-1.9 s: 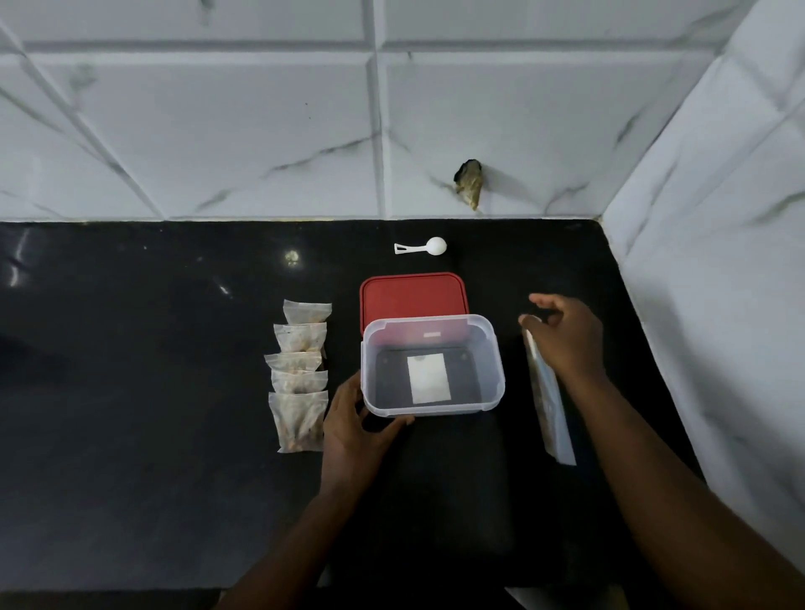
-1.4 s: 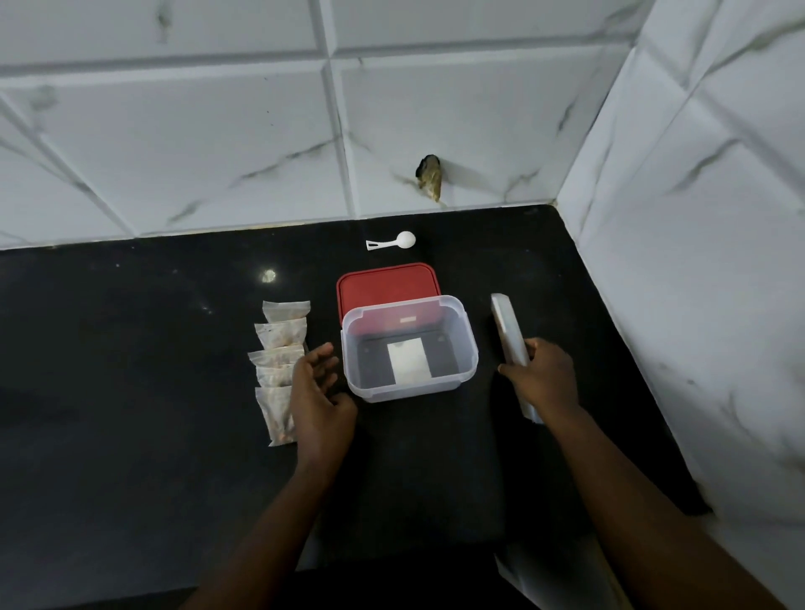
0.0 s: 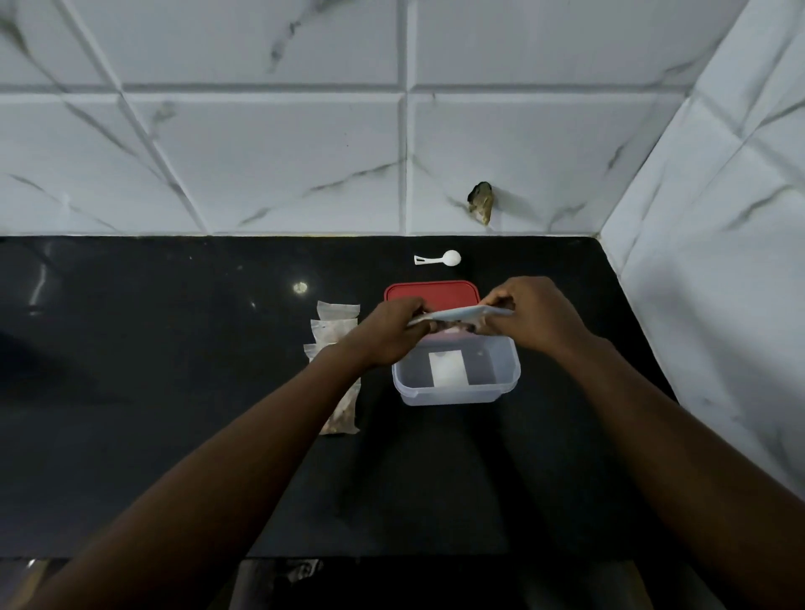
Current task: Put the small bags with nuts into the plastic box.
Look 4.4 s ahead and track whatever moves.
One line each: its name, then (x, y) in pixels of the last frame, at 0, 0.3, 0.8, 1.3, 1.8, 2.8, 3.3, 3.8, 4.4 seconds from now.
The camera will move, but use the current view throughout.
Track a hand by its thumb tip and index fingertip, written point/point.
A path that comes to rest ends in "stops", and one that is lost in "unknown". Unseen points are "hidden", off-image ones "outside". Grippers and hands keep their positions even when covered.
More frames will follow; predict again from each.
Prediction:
large zip bag with nuts: (460, 319) (459, 318) (461, 323) (466, 335) (461, 344) (467, 353) stops
small bag of nuts: (342, 413) (342, 413) (342, 413) (342, 413) (342, 413) (342, 413) (342, 413) (325, 406) (401, 308)
left hand: (432, 324)/(428, 323) (428, 323)/(424, 313) (432, 327)/(423, 322) (443, 333)/(428, 326) (434, 341)/(436, 334) (408, 319)/(413, 313) (312, 340)/(315, 333) (315, 394)/(316, 384) (383, 292)/(386, 295)
right hand: (480, 324)/(478, 308) (475, 320)/(476, 307) (480, 322)/(480, 305) (479, 333)/(484, 321) (477, 338)/(474, 331) (466, 312)/(455, 303) (350, 333)/(339, 326) (352, 387)/(343, 382) (421, 300)/(418, 292)

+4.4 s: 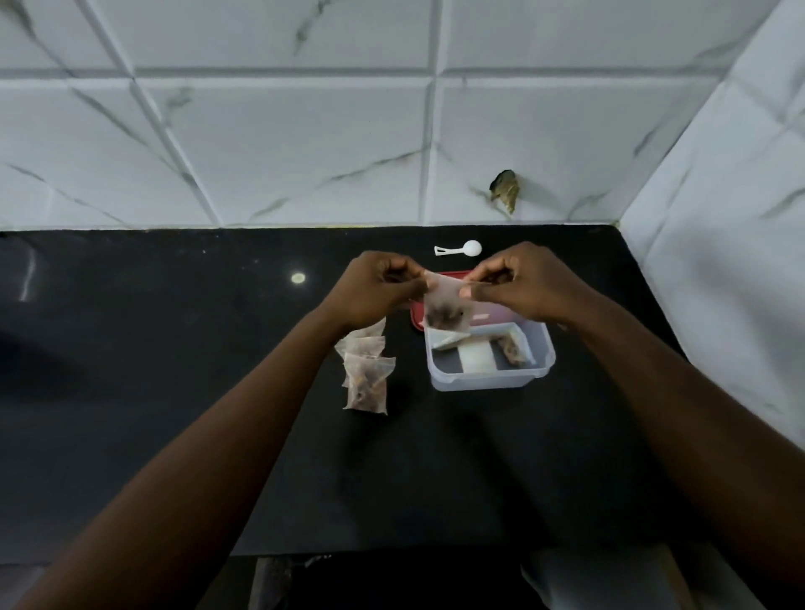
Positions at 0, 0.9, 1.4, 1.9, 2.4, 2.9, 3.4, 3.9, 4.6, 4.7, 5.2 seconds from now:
small bag of nuts: (448, 303) (456, 342) stops
small bag of nuts: (369, 385) (369, 385) (369, 385) (360, 382) (386, 343) (498, 323) (493, 344) stops
small bag of nuts: (361, 347) (361, 347) (361, 347) (361, 347) (361, 347) (361, 347) (361, 347) (361, 347) (359, 362) (359, 363) (408, 307)
left hand: (422, 286)/(425, 289) (435, 320)/(433, 316) (385, 319)/(385, 315) (353, 361)/(359, 345) (371, 332)/(371, 333) (478, 313)/(478, 305) (479, 319)/(479, 316) (459, 305)/(456, 300) (344, 353)/(348, 346) (345, 355)/(349, 350) (384, 299)/(391, 299)
right hand: (464, 294)/(461, 286) (474, 329)/(468, 325) (416, 305)/(408, 298) (385, 354)/(378, 351) (397, 323)/(396, 322) (508, 312)/(505, 301) (509, 313)/(504, 316) (475, 301)/(471, 292) (369, 340)/(368, 340) (369, 342)/(371, 344) (419, 298)/(415, 290)

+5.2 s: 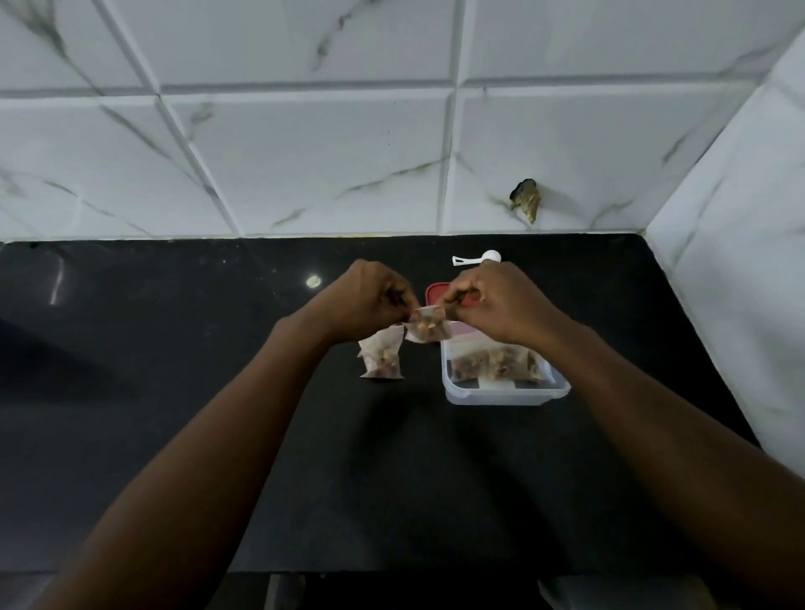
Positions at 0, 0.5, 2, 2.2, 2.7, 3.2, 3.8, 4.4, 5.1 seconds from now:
small bag of nuts: (429, 325) (492, 355) (468, 371) stops
small bag of nuts: (381, 355) (381, 355) (382, 358) (392, 330) (489, 323) (511, 368) (518, 377) stops
left hand: (404, 315)/(410, 315) (474, 339)/(477, 338) (363, 341)/(369, 339) (367, 321)/(374, 321) (471, 303)/(478, 303) (507, 353)/(509, 350) (440, 310)/(440, 306) (366, 314)/(351, 301) (371, 305)/(363, 297)
right hand: (440, 314)/(436, 306) (504, 341)/(500, 337) (389, 329)/(386, 332) (402, 318)/(397, 315) (508, 309)/(503, 307) (541, 354)/(530, 354) (468, 312)/(462, 303) (402, 313)/(395, 295) (400, 303)/(393, 304)

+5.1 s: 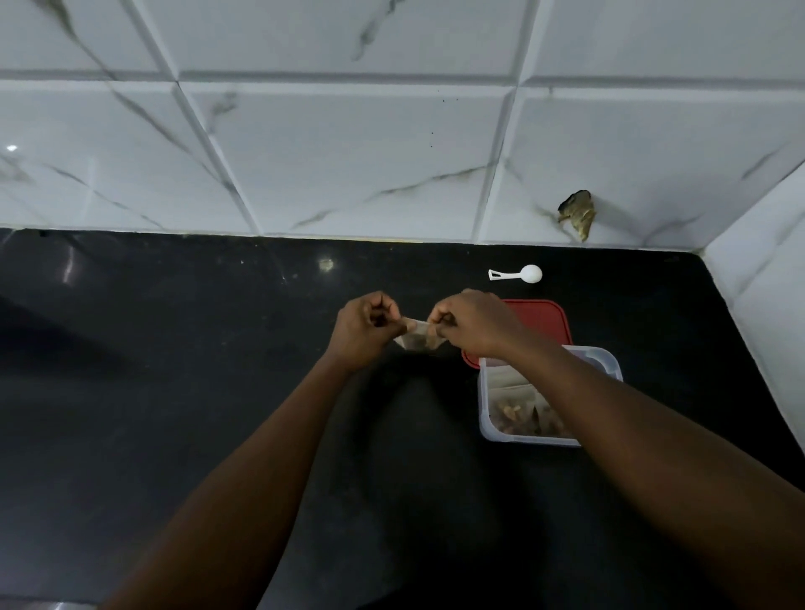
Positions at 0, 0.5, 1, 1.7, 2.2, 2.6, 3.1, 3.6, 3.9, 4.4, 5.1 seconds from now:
red plastic lid: (522, 325) (522, 325) (522, 325) (522, 325) (522, 325) (522, 325) (517, 328) (524, 309) (550, 296) (567, 378) (558, 389)
small bag of nuts: (420, 336) (521, 349) (537, 413) (536, 416) (536, 417) (543, 416) (543, 416) (543, 416) (543, 416) hidden hidden
left hand: (403, 328)/(396, 320) (505, 330)/(497, 317) (512, 404)/(524, 394) (530, 411)/(526, 398) (518, 405)/(521, 395) (499, 328)/(501, 326) (465, 328)/(472, 336) (472, 297)/(476, 310) (468, 278)/(476, 295) (495, 389)/(496, 364) (488, 405)/(493, 361)
right hand: (437, 328)/(428, 329) (547, 332)/(538, 330) (558, 400)/(541, 391) (546, 415)/(539, 406) (558, 409)/(551, 403) (579, 330)/(575, 323) (564, 334)/(566, 333) (585, 295)/(580, 300) (629, 283)/(619, 293) (639, 398)/(645, 370) (632, 411)/(630, 374)

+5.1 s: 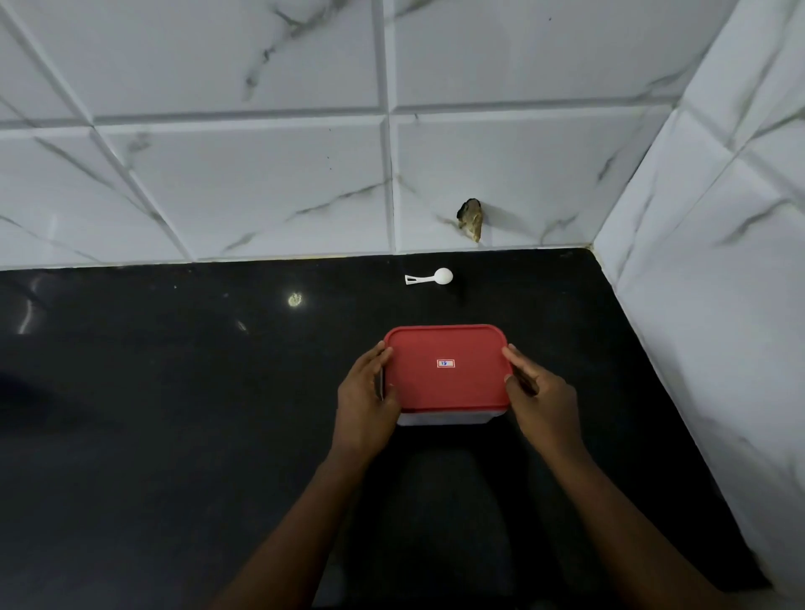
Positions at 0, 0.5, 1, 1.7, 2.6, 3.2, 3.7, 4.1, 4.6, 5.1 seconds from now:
clear plastic box: (447, 400) (447, 400) (447, 400) (447, 400) (422, 380) (362, 316) (356, 282) (355, 278) stops
red plastic lid: (447, 367) (443, 370) (443, 369) (444, 369) (420, 355) (357, 290) (352, 258) stops
left hand: (386, 388)/(388, 348) (381, 388)/(381, 348) (395, 370)/(384, 338) (426, 365)/(405, 330) (355, 357)/(377, 352) (303, 295)/(324, 295) (302, 260)/(322, 262) (296, 269)/(317, 268) (377, 316)/(374, 304) (431, 320)/(430, 305)
right hand: (510, 380)/(507, 348) (505, 392)/(506, 353) (497, 364)/(512, 335) (459, 357)/(486, 319) (478, 350)/(457, 350) (407, 283)/(389, 287) (400, 253)/(382, 256) (406, 259)/(398, 261) (410, 317)/(412, 305) (443, 294)/(449, 276)

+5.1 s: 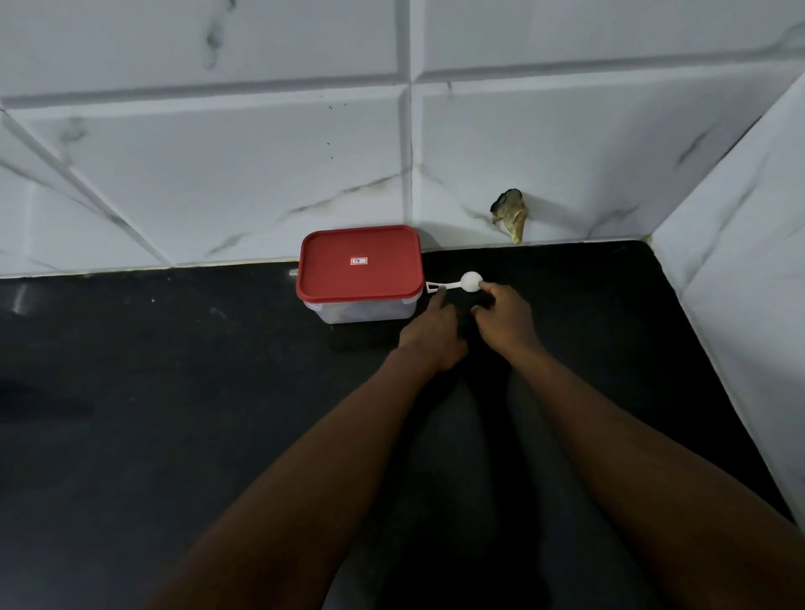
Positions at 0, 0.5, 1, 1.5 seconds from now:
left hand: (461, 343)/(458, 321) (467, 340)/(461, 300) (473, 341)/(460, 305) (470, 332)/(459, 307)
right hand: (474, 309)/(480, 284) (465, 292)/(466, 270) (463, 286)/(454, 262) (477, 286)/(460, 257)

